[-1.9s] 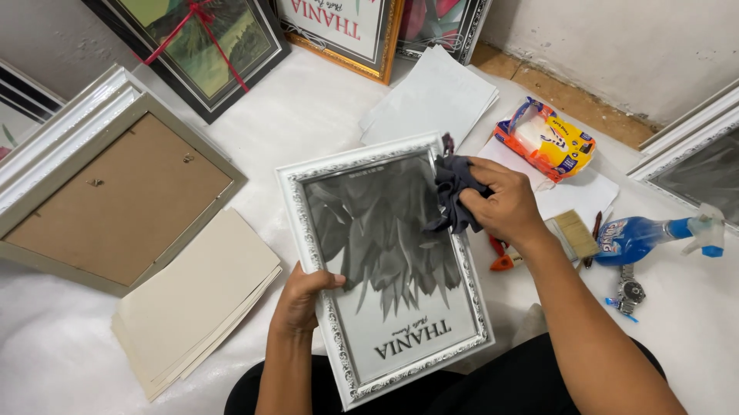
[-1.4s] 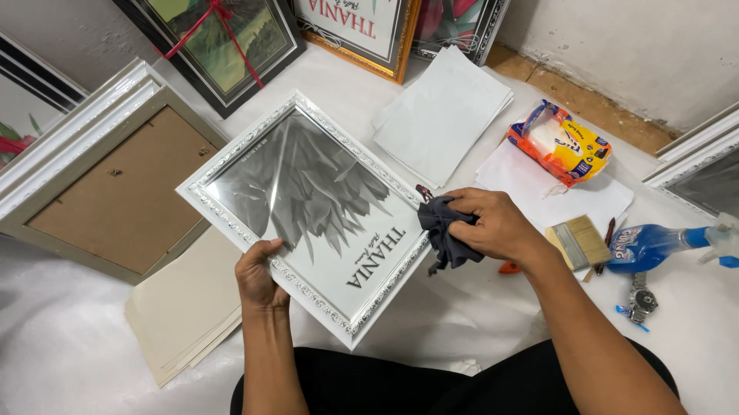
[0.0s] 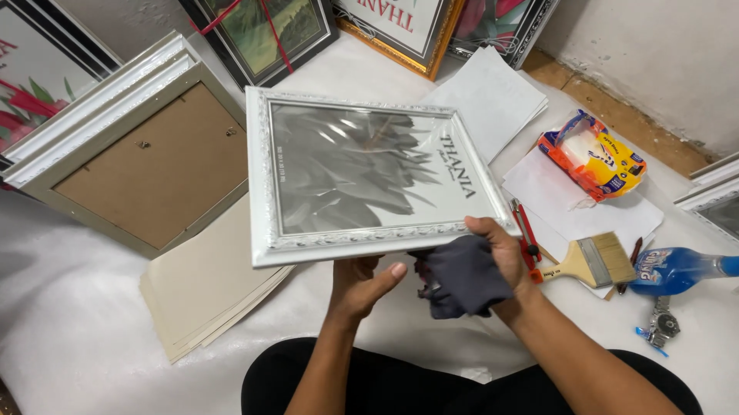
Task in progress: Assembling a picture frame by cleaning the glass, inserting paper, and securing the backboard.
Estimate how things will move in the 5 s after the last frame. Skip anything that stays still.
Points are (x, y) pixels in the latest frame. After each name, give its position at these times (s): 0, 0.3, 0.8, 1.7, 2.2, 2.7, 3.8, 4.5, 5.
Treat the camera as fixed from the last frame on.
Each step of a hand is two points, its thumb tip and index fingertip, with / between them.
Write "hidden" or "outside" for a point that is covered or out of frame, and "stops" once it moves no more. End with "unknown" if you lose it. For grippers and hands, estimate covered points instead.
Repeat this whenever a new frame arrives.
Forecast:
white ornate frame with gray tulip print: (369, 173) (395, 195) (380, 177) (372, 192) (381, 178) (426, 209) (537, 391) outside outside
dark gray cloth: (462, 277) (506, 266) (505, 227) (493, 186) (478, 286) (473, 303) stops
left hand: (411, 273)/(385, 226) (242, 250)/(304, 218) (319, 255)/(318, 235) (334, 257)/(330, 237) (328, 253)/(326, 233) (299, 254)/(307, 240) (445, 261)/(456, 262) outside outside
right hand: (467, 222)/(431, 229) (516, 210)/(494, 211) (527, 167)/(514, 184) (504, 199)/(506, 177) (459, 240)/(465, 243) (553, 181)/(578, 121) outside unknown

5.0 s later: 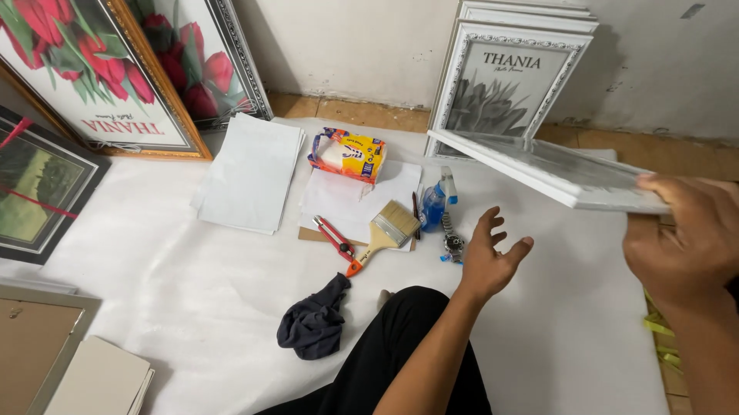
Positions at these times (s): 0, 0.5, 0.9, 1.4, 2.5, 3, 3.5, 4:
white ornate frame with gray tulip print: (566, 171) (521, 152) (505, 139) (502, 111) (437, 146) stops
dark gray cloth: (314, 320) (314, 320) (314, 320) (314, 320) (314, 320) (314, 320) (327, 341) (303, 341)
left hand: (528, 243)/(497, 211) (527, 237)/(492, 218) (526, 236)/(492, 221) (527, 236)/(492, 223) (529, 249)/(480, 208) (262, 310)/(290, 290) (237, 334)/(216, 318) (225, 337)/(208, 325)
right hand: (653, 186)/(651, 178) (549, 144)/(540, 138) (519, 127)/(525, 121) (516, 76)/(518, 52) (363, 268)/(354, 259) (214, 364)/(212, 335) (275, 352)/(271, 320) (285, 335)/(280, 330)

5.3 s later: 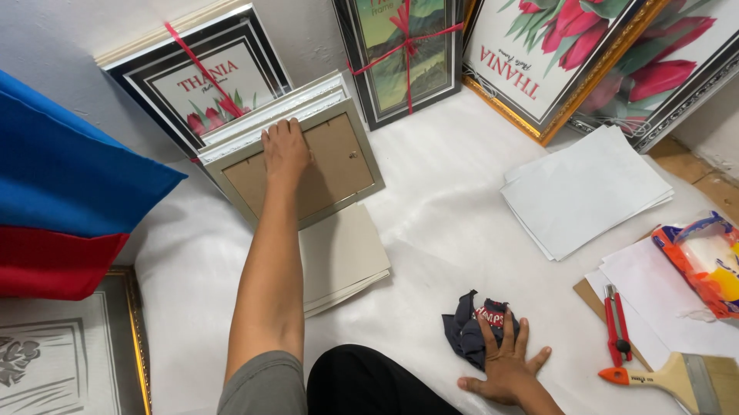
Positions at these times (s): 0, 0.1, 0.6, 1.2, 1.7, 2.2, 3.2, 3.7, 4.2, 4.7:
dark gray cloth: (473, 329) (473, 329) (473, 329) (556, 347) (602, 321) (592, 318) (569, 338) (510, 366) (543, 398) (709, 366)
gray-edged frame with brown backboard: (300, 167) (301, 171) (312, 174) (432, 196) (475, 268) (494, 290) (475, 287) (462, 286) (474, 297) (490, 289)
left hand: (304, 151)/(292, 121) (314, 149)/(297, 129) (308, 174)/(307, 165) (439, 266)/(423, 258) (465, 258)/(451, 249) (463, 258)/(450, 252) (467, 266)/(441, 247) (502, 250)/(479, 226) (535, 275)/(528, 248) (433, 310)/(408, 294)
right hand: (456, 380)/(482, 317) (457, 380)/(483, 317) (456, 375)/(483, 311) (574, 355)/(553, 323) (577, 303)/(587, 295) (576, 300)/(587, 301) (548, 315)/(556, 319) (500, 341)/(504, 346) (544, 379)/(536, 369) (629, 326)/(642, 312)

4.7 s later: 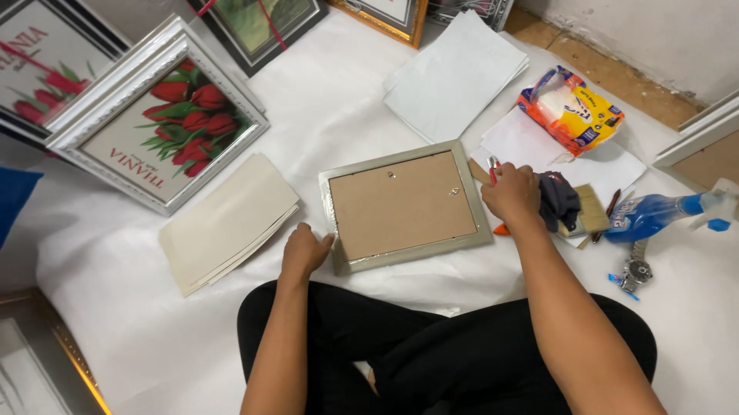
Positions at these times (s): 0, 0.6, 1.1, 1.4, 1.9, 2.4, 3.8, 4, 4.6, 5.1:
dark gray cloth: (557, 199) (541, 187) stops
gray-edged frame with brown backboard: (404, 207) (398, 205) (389, 209) (386, 210) (386, 210) (385, 210) (378, 205) (381, 204) (375, 204) (375, 200)
red utility knife: (494, 172) (478, 179) (445, 165) (444, 163) (445, 198) (451, 237) (292, 235) (292, 257) (300, 256) (341, 252)
left hand: (332, 237)/(309, 233) (332, 222)/(317, 214) (331, 216)/(315, 214) (331, 217)/(315, 215) (331, 218)/(315, 213) (327, 220)/(314, 215) (315, 220)/(318, 209) (318, 218)/(320, 209) (327, 223)/(310, 211) (325, 226)/(310, 209)
right hand: (488, 189)/(499, 175) (480, 199)/(508, 187) (454, 177)/(456, 158) (455, 176)/(455, 156) (461, 214)/(458, 191) (464, 247)/(467, 232) (316, 239)/(323, 223) (320, 261)/(328, 244) (349, 248)/(336, 241) (388, 240)/(369, 245)

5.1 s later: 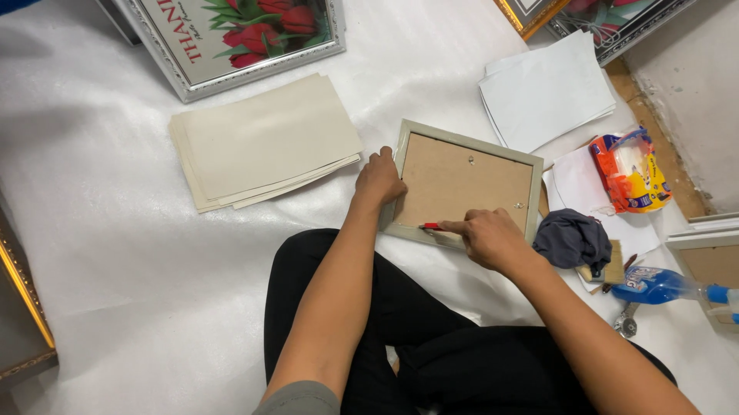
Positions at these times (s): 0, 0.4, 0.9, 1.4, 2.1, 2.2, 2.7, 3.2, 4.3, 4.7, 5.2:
dark gray cloth: (573, 240) (573, 240) (573, 240) (573, 240) (573, 240) (573, 240) (573, 240) (573, 240) (573, 240) (618, 245) (646, 242)
gray-edged frame with brown backboard: (464, 187) (465, 190) (466, 195) (472, 203) (488, 196) (491, 200) (501, 215) (499, 212) (489, 202) stops
red utility knife: (439, 227) (507, 245) (560, 244) (569, 231) (567, 221) stops
left hand: (400, 187)/(389, 163) (400, 187)/(389, 156) (403, 189)/(394, 152) (414, 188)/(400, 158) (419, 213)/(411, 180) (425, 220)/(420, 186) (457, 231)/(451, 199) (462, 239)/(454, 198) (496, 172)/(479, 141) stops
right hand: (467, 233)/(440, 227) (539, 253)/(510, 247) (587, 257)/(566, 239) (560, 242)/(559, 236) (550, 247)/(548, 234) (552, 248)/(549, 236) (572, 277)/(567, 264) (581, 252)/(581, 238) (569, 235)/(562, 233) (571, 241)/(566, 242) (574, 261)/(576, 265)

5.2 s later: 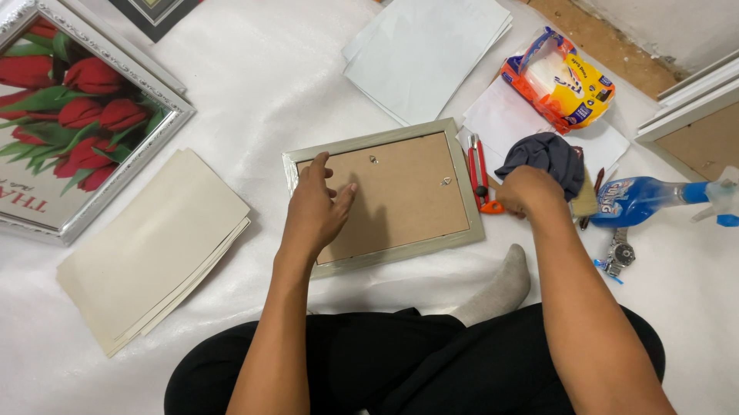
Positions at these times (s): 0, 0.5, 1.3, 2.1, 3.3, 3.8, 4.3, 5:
paintbrush with orange-tipped handle: (576, 198) (565, 200) (561, 149) (389, 233) (398, 239) (427, 232) (471, 185) (471, 157)
left hand: (351, 188)/(323, 158) (352, 190)/(325, 161) (345, 193)/(314, 161) (314, 238)/(287, 212) (321, 218)/(262, 186) (324, 219)/(266, 186) stops
right hand: (510, 201)/(519, 201) (507, 194)/(515, 179) (575, 114)/(589, 118) (391, 220)/(392, 212) (409, 245)/(402, 237) (428, 234)/(438, 234) (472, 168)/(483, 176) (472, 156)/(470, 147)

